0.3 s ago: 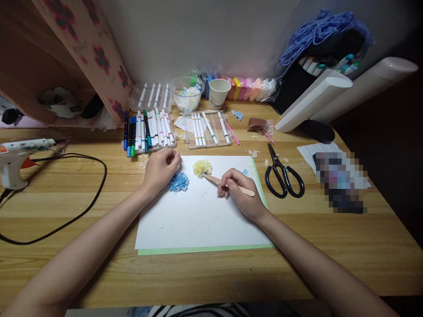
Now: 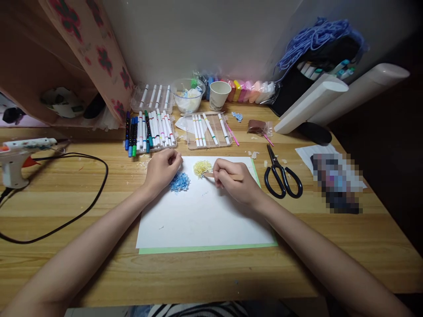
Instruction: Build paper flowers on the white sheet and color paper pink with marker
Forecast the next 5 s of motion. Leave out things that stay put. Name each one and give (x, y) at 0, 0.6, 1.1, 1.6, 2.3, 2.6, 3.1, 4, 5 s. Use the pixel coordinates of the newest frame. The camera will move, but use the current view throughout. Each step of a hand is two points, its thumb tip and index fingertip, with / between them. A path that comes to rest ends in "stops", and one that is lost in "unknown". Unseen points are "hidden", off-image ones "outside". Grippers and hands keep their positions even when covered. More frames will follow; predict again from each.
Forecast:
wooden craft stick: (225, 177) (217, 169) (253, 151) (255, 170) (239, 177) (245, 172) (235, 182) (232, 181) (244, 162)
small blue paper scrap: hidden hidden hidden hidden (218, 179) (209, 174) (205, 173) stops
left hand: (179, 155)/(180, 163) (179, 156)/(179, 165) (182, 154)/(182, 164) (181, 154)/(180, 164) (217, 179)/(215, 182) (208, 173)/(206, 177) (204, 171)/(204, 173) (190, 156)/(191, 161) (188, 155)/(189, 162)
right hand: (218, 173)/(219, 182) (214, 163)/(218, 175) (250, 158)/(246, 164) (250, 174)/(251, 177) (223, 180)/(234, 181) (238, 166)/(233, 171) (233, 171)/(227, 183) (228, 169)/(223, 181) (239, 147)/(232, 165)

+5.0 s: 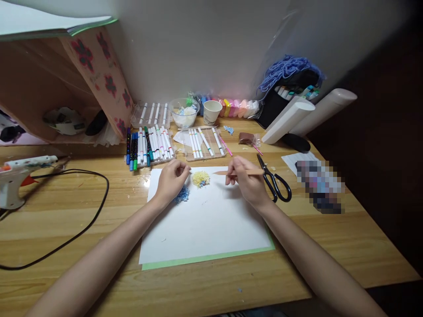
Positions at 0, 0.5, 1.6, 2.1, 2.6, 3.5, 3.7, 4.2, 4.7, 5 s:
wooden craft stick: (239, 173) (266, 167) (278, 169) (257, 184) (236, 192) (234, 192) (234, 193) (232, 193) (230, 185) (215, 169)
tiny pale paper scrap: (251, 164) (253, 165) (254, 170) (206, 188) (208, 186) (208, 184) (208, 185) (208, 184) (208, 183) hidden
left hand: (188, 168)/(189, 174) (190, 165)/(189, 171) (254, 169)/(249, 174) (202, 188)/(200, 189) (205, 181)/(205, 183) (204, 179)/(203, 182) (204, 180)/(204, 182) (204, 179)/(203, 182) (185, 166)/(185, 170) (179, 169)/(183, 172)
right hand: (234, 159)/(229, 175) (254, 169)/(257, 170) (259, 170)/(267, 172) (254, 174)/(249, 179) (231, 185)/(229, 194) (229, 185)/(227, 193) (228, 186)/(226, 194) (227, 185)/(226, 194) (227, 172)/(225, 185) (203, 158)/(213, 176)

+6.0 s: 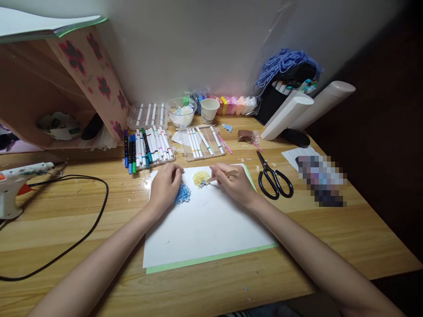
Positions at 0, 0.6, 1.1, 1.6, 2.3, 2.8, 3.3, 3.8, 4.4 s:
wooden craft stick: (223, 176) (268, 164) (294, 153) (286, 163) (241, 178) (235, 194) (233, 192) (230, 188) (278, 166)
tiny pale paper scrap: (274, 165) hidden hidden hidden (202, 191) (206, 189) (205, 187) (203, 185) hidden
right hand: (212, 166)/(216, 181) (262, 150)/(250, 159) (281, 163)/(281, 164) (274, 159)/(281, 162) (232, 175)/(224, 181) (234, 184)/(227, 198) (231, 184)/(225, 196) (228, 178)/(224, 192) (270, 149)/(258, 164)

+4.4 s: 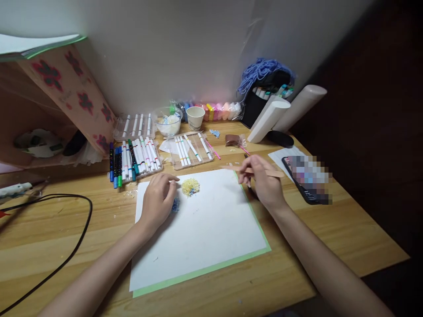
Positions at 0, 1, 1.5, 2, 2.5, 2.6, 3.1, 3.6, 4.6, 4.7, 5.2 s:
wooden craft stick: (259, 172) (315, 163) (316, 161) (317, 162) (287, 165) (272, 171) (229, 192) (227, 199) (220, 207) (219, 207) (217, 204)
left hand: (174, 181)/(179, 182) (259, 164)/(256, 161) (261, 165)/(258, 163) unknown
right hand: (250, 156)/(241, 170) (317, 149)/(295, 157) (326, 149)/(301, 157) (327, 149)/(302, 157) (277, 159)/(273, 163) (257, 171)/(261, 173) (225, 187)/(218, 195) (225, 192)/(220, 199) (217, 202)/(214, 212) (215, 201)/(212, 211) (213, 200)/(210, 209)

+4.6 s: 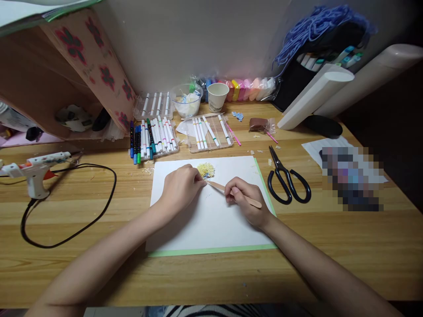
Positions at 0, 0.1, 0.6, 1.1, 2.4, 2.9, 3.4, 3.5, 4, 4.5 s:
wooden craft stick: (235, 194) (233, 193) (231, 191) (227, 183) (266, 126) (251, 97) (271, 124) (275, 129) (297, 150) (283, 148)
blue paper petal piece: (238, 115) (238, 115) (238, 115) (238, 115) (238, 115) (236, 113) (238, 129) (241, 133) (256, 147) (243, 150)
left hand: (202, 181)/(198, 185) (202, 181)/(198, 184) (197, 167)/(189, 175) (180, 151)/(183, 164) (191, 147)/(193, 162) (211, 133)/(211, 149) (237, 134)/(235, 130) (246, 135)/(242, 132) (253, 142)/(253, 144) (250, 152)/(245, 141)
right hand: (232, 188)/(227, 198) (229, 187)/(225, 196) (227, 186)/(223, 194) (221, 177)/(221, 188) (257, 128)/(247, 133) (242, 115)/(241, 113) (244, 126)/(262, 130) (247, 132)/(264, 137) (268, 146)/(282, 154) (257, 150)/(270, 155)

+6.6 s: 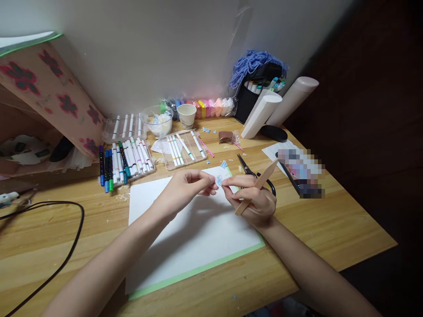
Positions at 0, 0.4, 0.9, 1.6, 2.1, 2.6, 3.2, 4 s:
wooden craft stick: (256, 187) (253, 184) (245, 176) (241, 170) (224, 182) (201, 188) (210, 202) (207, 198)
blue paper petal piece: (219, 181) (217, 179) (219, 180) (223, 168) (203, 188) (185, 196) stops
left hand: (217, 179)/(217, 188) (216, 178)/(216, 187) (217, 181)/(218, 185) (207, 174)/(205, 178) (200, 184)/(199, 189) (169, 159)/(172, 163) (166, 162)/(166, 166) (167, 163)/(167, 167)
right hand: (223, 191)/(231, 202) (220, 190)/(231, 198) (223, 179)/(235, 184) (223, 173)/(234, 177) (204, 188)/(219, 189) (188, 198)/(196, 201) (209, 194)/(201, 208) (205, 192)/(200, 204)

